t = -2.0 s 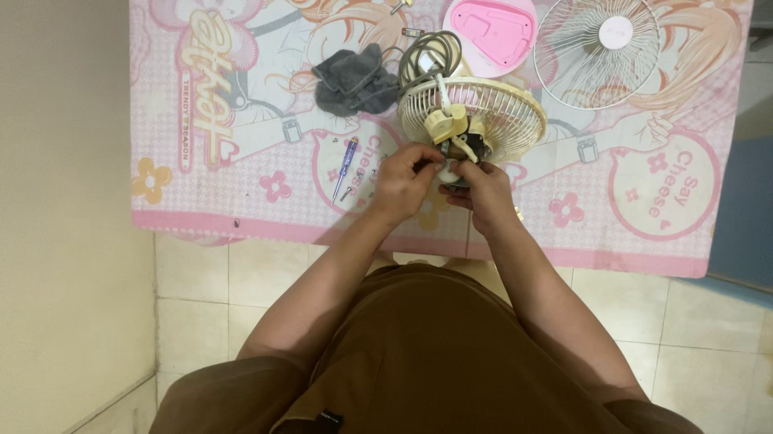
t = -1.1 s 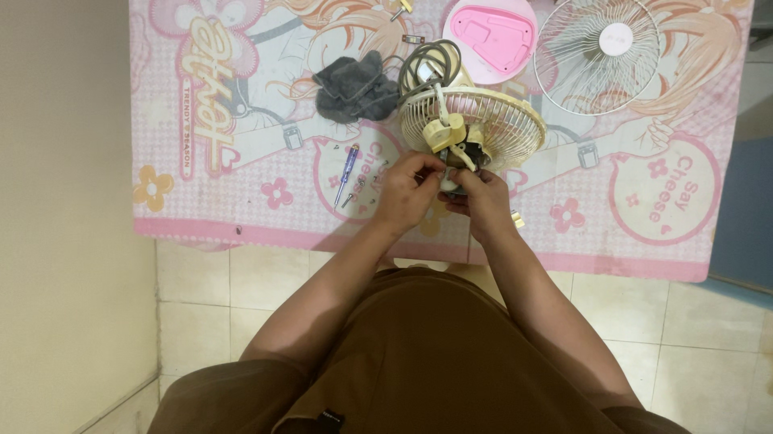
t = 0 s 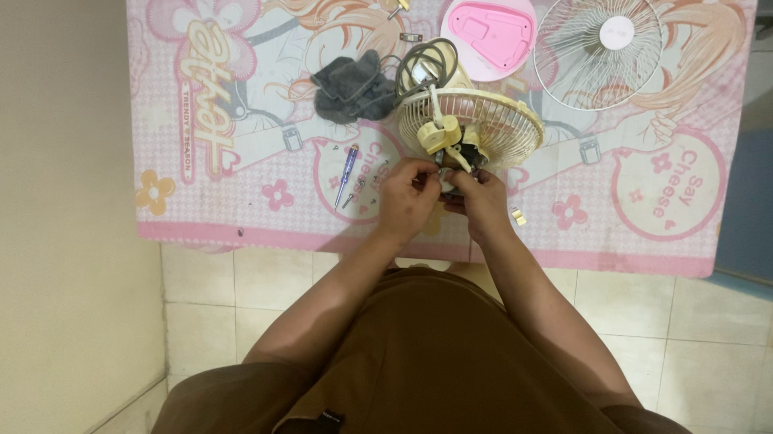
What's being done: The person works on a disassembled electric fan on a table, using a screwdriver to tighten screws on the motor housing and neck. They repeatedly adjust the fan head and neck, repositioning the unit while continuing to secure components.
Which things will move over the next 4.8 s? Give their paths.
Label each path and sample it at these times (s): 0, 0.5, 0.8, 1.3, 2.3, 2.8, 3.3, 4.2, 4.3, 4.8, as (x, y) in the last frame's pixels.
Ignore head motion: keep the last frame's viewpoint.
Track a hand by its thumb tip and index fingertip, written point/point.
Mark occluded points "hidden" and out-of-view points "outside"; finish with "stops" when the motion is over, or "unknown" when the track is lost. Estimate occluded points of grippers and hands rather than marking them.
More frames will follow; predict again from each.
blue screwdriver: (347, 175) (347, 175) (347, 175) (347, 175) (353, 147) (398, 147) (407, 149) (418, 146) (420, 151) hidden
left hand: (436, 176)/(434, 168) (436, 174)/(433, 171) (443, 173)/(437, 170) (436, 176)/(432, 166) (360, 148)/(353, 141) (387, 152)/(382, 120) (397, 155)/(396, 128) (406, 134)/(420, 109) (418, 137)/(418, 114) (423, 140)/(411, 117)

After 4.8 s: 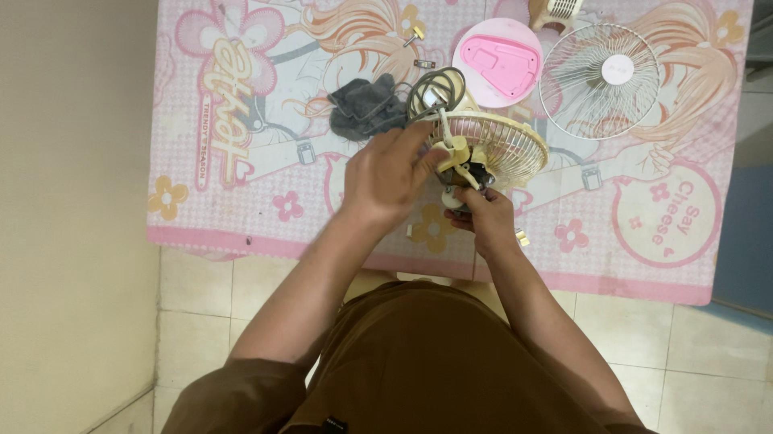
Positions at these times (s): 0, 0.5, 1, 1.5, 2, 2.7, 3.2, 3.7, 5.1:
left hand: (436, 157)/(425, 135) (434, 167)/(411, 157) (439, 177)/(416, 162) (417, 181)/(425, 167) (423, 173)/(402, 171) (423, 181)/(404, 185) (429, 190)/(417, 181) (416, 173)/(397, 195) (415, 192)/(418, 174)

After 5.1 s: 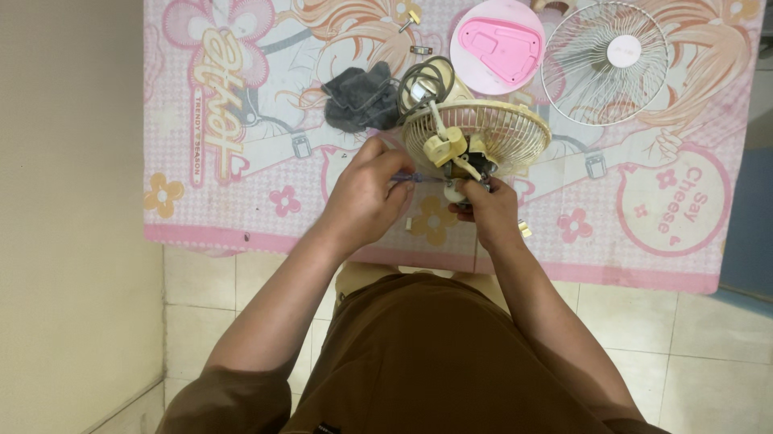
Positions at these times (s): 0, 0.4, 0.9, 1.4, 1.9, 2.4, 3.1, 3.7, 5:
cream electric fan with rear grille and exposed motor: (472, 145) (473, 145) (472, 148) (469, 154) (464, 156) (466, 157) (462, 157) stops
blue screwdriver: (407, 177) (406, 178) (422, 179) (420, 187) (424, 190) (428, 192) hidden hidden (415, 195)
left hand: (408, 188)/(410, 169) (407, 189)/(409, 172) (423, 173)/(407, 170) (410, 193)/(417, 179) (415, 189)/(423, 181) (409, 193)/(404, 196) (401, 204)/(394, 206) (403, 210)/(398, 210) (406, 199)/(395, 196)
right hand: (464, 182)/(463, 181) (463, 182)/(462, 182) (462, 186)/(461, 184) (459, 190)/(459, 184) (452, 193)/(455, 187) stops

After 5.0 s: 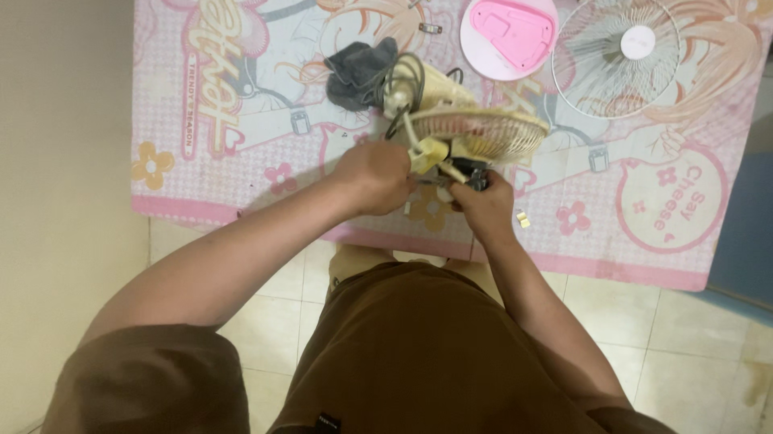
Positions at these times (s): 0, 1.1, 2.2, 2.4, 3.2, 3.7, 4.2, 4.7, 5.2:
cream electric fan with rear grille and exposed motor: (466, 147) (467, 147) (480, 129) (482, 123) (488, 124) (489, 124) (499, 125) (501, 126) (501, 111)
blue screwdriver: (418, 180) (425, 185) (387, 168) (390, 171) (401, 178) (388, 186) (391, 204) stops
left hand: (408, 184)/(396, 180) (395, 194)/(393, 194) (378, 179)/(377, 167) (387, 173)/(384, 164) (401, 202)/(396, 194) (373, 197)/(377, 188) (458, 155)/(454, 73) (464, 141)/(461, 103) (467, 106)/(460, 83)
right hand: (452, 181)/(460, 173) (452, 182)/(462, 175) (467, 167)/(457, 165) (474, 163)/(461, 162) (482, 163)/(467, 159) (488, 161)/(470, 160) (493, 159)/(489, 163) (481, 164)/(489, 159) (500, 147)/(496, 141)

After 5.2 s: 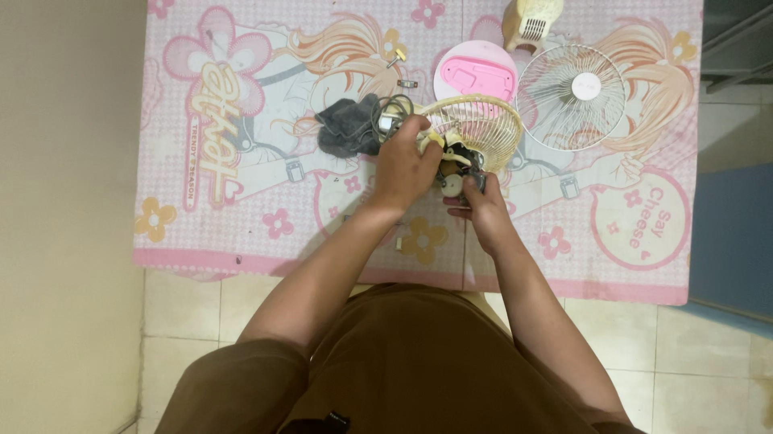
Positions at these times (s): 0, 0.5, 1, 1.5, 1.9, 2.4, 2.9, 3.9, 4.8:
cream electric fan with rear grille and exposed motor: (465, 146) (459, 141) (455, 135) (460, 141) (453, 148) (455, 125) (468, 131) (496, 122) (532, 113)
left hand: (436, 140)/(428, 124) (426, 131)/(415, 121) (432, 128)/(411, 122) (449, 106)/(424, 96) (444, 129)/(430, 117) (399, 88)/(414, 100) (387, 112)/(405, 106) (405, 103)/(434, 102) (434, 140)/(466, 150)
right hand: (469, 177)/(466, 174) (461, 177)/(465, 170) (458, 188)/(470, 166) (467, 186)/(478, 174) (460, 193)/(477, 180) (584, 162)/(565, 138) (548, 137)/(532, 124) (542, 165)/(550, 135) (654, 137)/(620, 100)

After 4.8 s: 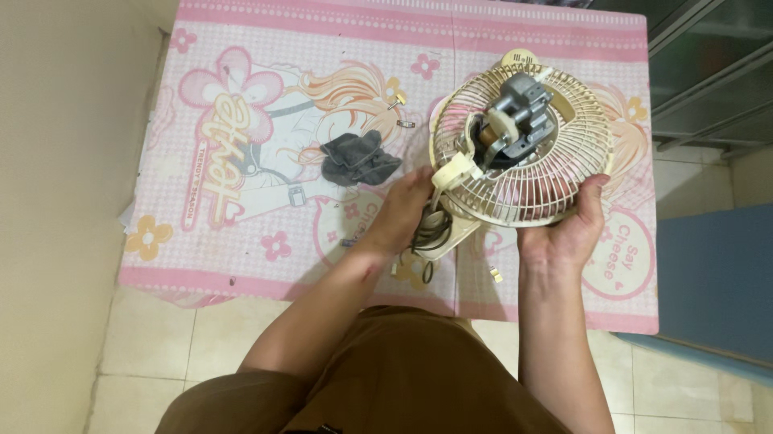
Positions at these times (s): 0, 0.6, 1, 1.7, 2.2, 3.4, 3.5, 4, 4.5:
cream electric fan with rear grille and exposed motor: (512, 151) (557, 136) (589, 123) (543, 135) (531, 135) (443, 176) (433, 178) (441, 170) (434, 184)
left hand: (430, 170)/(456, 181) (424, 222)/(415, 191) (424, 200)/(425, 169) (438, 205)/(433, 173) (435, 198)/(430, 156) (417, 212)/(418, 203) (416, 216)/(415, 210) (420, 234)/(422, 197) (424, 232)/(422, 206)
right hand: (610, 172)/(580, 144) (646, 176)/(619, 142) (678, 180)/(649, 146) (600, 168)/(588, 145) (566, 169)/(565, 150) (457, 153)/(459, 148) (446, 153)/(447, 144) (475, 146)/(470, 149) (483, 171)/(475, 172)

